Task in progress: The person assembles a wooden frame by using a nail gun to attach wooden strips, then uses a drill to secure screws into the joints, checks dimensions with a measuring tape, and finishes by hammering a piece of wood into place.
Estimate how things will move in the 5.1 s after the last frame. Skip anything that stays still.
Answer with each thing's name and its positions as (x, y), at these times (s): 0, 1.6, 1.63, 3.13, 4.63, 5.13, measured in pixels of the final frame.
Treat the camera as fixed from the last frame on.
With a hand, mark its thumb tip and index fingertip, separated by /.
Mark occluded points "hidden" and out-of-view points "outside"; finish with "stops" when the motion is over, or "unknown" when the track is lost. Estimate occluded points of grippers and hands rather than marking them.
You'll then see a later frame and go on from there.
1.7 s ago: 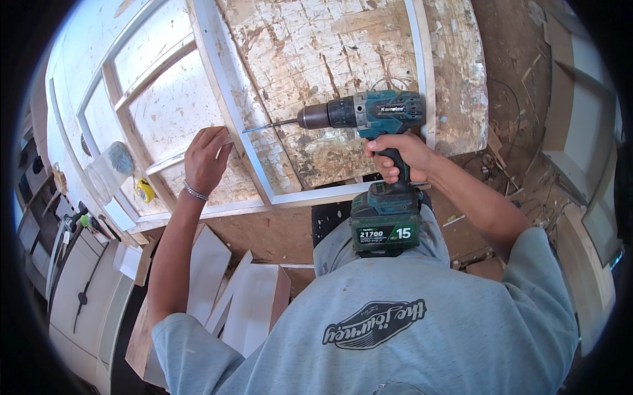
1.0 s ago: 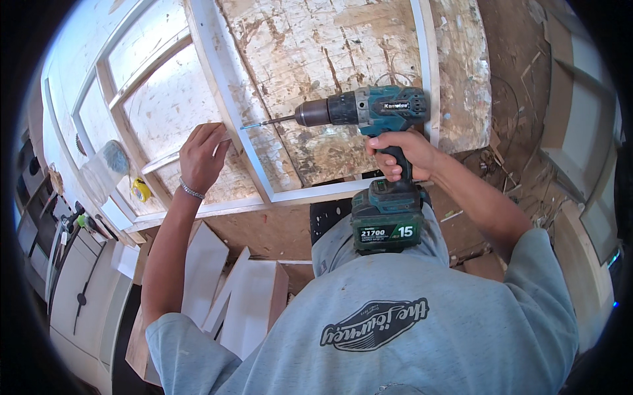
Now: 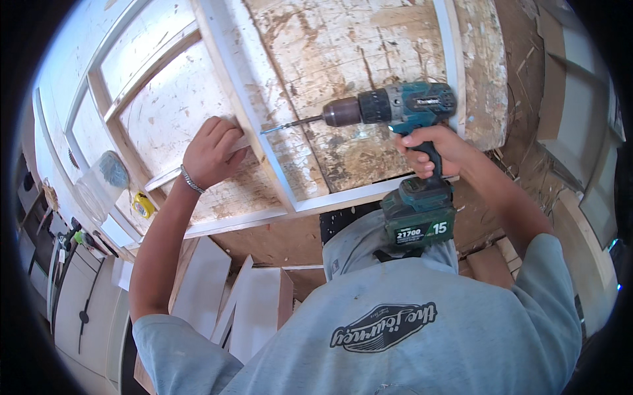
teal cordless drill: (413, 117) (408, 108) (408, 109) (399, 109) (414, 154) (311, 294)
left hand: (238, 149)/(239, 135) (236, 152)/(239, 139) (236, 152)/(238, 138) (235, 153)/(237, 141) (241, 140)/(233, 126) (254, 257)/(252, 247)
right hand: (405, 141)/(400, 149) (398, 130)/(400, 141) (398, 130)/(400, 141) (387, 134)/(390, 144) (397, 200)/(386, 185) (321, 302)/(307, 293)

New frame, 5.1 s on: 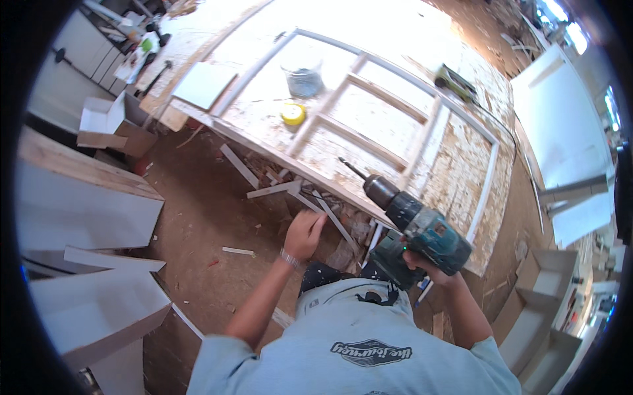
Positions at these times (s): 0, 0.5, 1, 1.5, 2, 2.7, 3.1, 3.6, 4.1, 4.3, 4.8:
teal cordless drill: (420, 232) (254, 152) (218, 22) (216, 30) stops
yellow tape measure: (293, 114) (293, 114) (293, 114) (293, 114) (293, 114) (294, 110) (299, 101) (335, 249) (354, 213) (344, 195) (345, 174)
clear plastic tub of screws: (303, 75) (303, 75) (303, 75) (303, 75) (303, 75) (303, 75) (303, 75) (301, 69) (198, 48) (186, 79) (202, 77)
left hand: (321, 222)/(323, 218) (200, 282)/(207, 284) (189, 249)/(193, 256) (169, 220)/(173, 225) (152, 171)/(156, 175) (160, 214)/(162, 217) (186, 186)/(190, 186) (288, 63)/(281, 66) (173, 58)/(177, 59) (170, 80)/(172, 83) (229, 81)/(231, 83)
right hand: (403, 256)/(405, 240) (251, 175)/(253, 165) (212, 34)/(215, 35) (216, 34)/(222, 30) (259, 96)/(268, 83) (289, 123)/(294, 108) (294, 109)/(308, 96) (356, 251)/(350, 239) (369, 207)/(356, 206) (354, 193)/(347, 188) (339, 175)/(343, 173)

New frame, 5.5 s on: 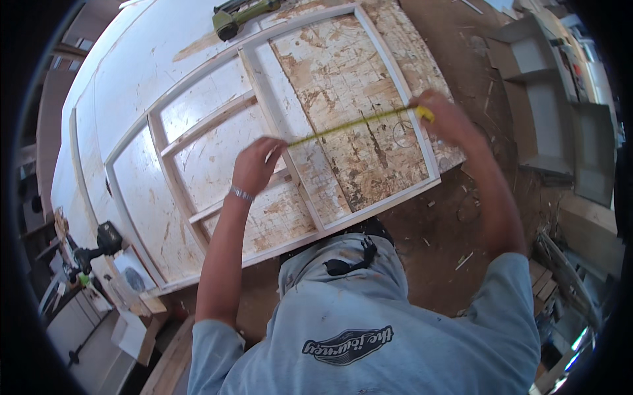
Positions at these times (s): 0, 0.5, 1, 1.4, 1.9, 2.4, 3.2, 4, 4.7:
yellow tape measure: (424, 114) (434, 70) (433, 73) (432, 73) (431, 72) (432, 73) (430, 73) stops
left hand: (281, 150)/(283, 146) (269, 123)/(273, 119) (270, 126)/(271, 121) (270, 129)/(272, 125) (277, 134)/(278, 128) (272, 133)/(272, 127) stops
right hand: (421, 122)/(412, 104) (425, 74)/(423, 69) (423, 76)/(419, 73) (422, 75)/(419, 72) (426, 74)/(423, 71) (423, 76)/(421, 72) (421, 75)/(418, 72) stops

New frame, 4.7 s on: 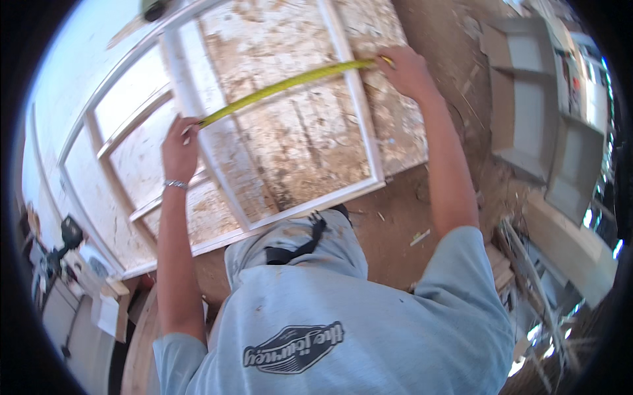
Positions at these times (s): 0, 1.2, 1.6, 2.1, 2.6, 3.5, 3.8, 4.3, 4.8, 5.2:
yellow tape measure: (387, 62) (91, 219) (90, 222) (91, 222) (101, 217) (153, 361) (157, 363) (134, 326) (117, 322) (86, 287)
clear plastic tub of screws: (93, 271) (93, 271) (93, 271) (93, 271) (93, 271) (93, 271) (93, 271) (93, 271) (83, 277) (63, 254)
wooden frame with crossbars: (153, 158) (153, 158) (153, 158) (153, 158) (153, 166) (171, 126) (165, 137) (151, 153) stops
left hand: (195, 127)/(198, 121) (88, 211)/(87, 207) (87, 212)/(84, 207) (87, 211)/(84, 206) (90, 212)/(81, 204) (116, 210)/(108, 202) (127, 221)/(116, 212) (132, 308)/(132, 299) (115, 316)/(115, 309) (87, 283)/(87, 281)
right hand: (380, 61)/(378, 54) (155, 145)/(158, 136) (153, 147)/(156, 138) (153, 147)/(156, 139) (156, 142)/(159, 134) (197, 274)/(189, 238) (179, 296)/(165, 254) (115, 301)/(105, 281) (77, 273)/(77, 263) (67, 257)/(67, 247)

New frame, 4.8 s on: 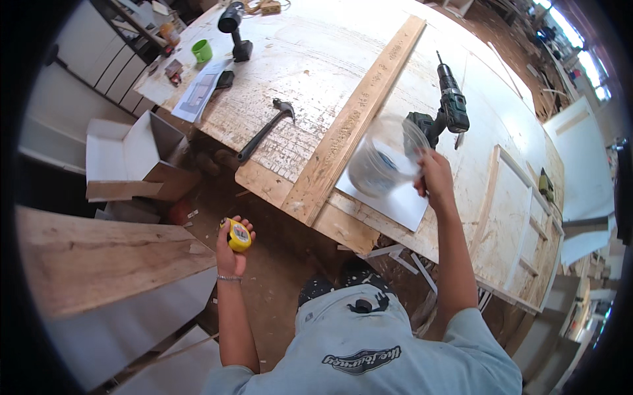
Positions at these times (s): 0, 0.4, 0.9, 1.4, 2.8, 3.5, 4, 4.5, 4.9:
teal cordless drill: (443, 114) (443, 114) (446, 110) (358, 35) (345, 37) stops
yellow tape measure: (237, 235) (264, 137) (246, 118) (244, 117) (247, 92) stops
clear plastic tub of screws: (386, 158) (319, 79) (310, 82) stops
small white panel: (388, 196) (388, 196) (388, 196) (388, 196) (362, 139) (283, 25) (296, 51) stops
long T-shaped wooden fence: (358, 114) (358, 114) (358, 114) (358, 114) (358, 114) (358, 114) (356, 111) (360, 97) (360, 110)
black-handled claw hammer: (267, 128) (267, 128) (267, 128) (267, 128) (267, 128) (267, 128) (267, 128) (273, 124) (317, 127)
left hand: (229, 219)/(240, 216) (273, 137)/(262, 133) (257, 119)/(246, 109) (254, 119)/(242, 106) (302, 153)/(312, 151) (274, 36)/(277, 40) (270, 97)/(264, 104) (268, 137)/(265, 143) (305, 153)/(305, 151)
right hand: (417, 156)/(413, 152) (325, 91)/(334, 94) (434, 116)/(440, 111) (348, 42)/(355, 40) (412, 116)/(414, 111) (384, 239)/(399, 249) (376, 245)/(377, 245) (319, 203)/(337, 186) (340, 151)/(336, 159)

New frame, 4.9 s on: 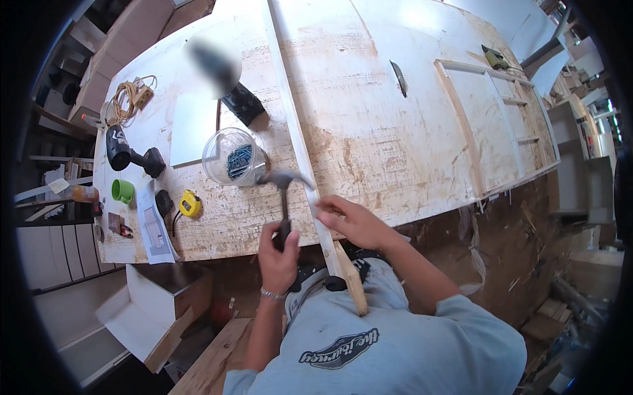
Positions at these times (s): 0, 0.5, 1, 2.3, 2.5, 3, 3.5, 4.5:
long T-shaped wooden fence: (297, 138) (289, 147) (287, 144) (281, 137) (281, 137) (278, 134) (302, 129) (309, 151)
black-handled claw hammer: (284, 205) (356, 201) (342, 200) (305, 94) (306, 99) (300, 99) (427, 149) (431, 183)
left hand: (293, 233)/(290, 230) (300, 170)/(301, 179) (299, 168)/(298, 185) (299, 166)/(297, 182) (299, 167)/(296, 181) (300, 166)/(295, 180) (331, 173)/(312, 166) (314, 184)/(308, 171)
right hand: (324, 216)/(323, 218) (349, 179)/(344, 192) (334, 179)/(331, 192) (300, 84)/(294, 89) (298, 84)/(294, 92) (291, 85)/(289, 94) (413, 140)/(417, 151) (422, 173)/(424, 182)

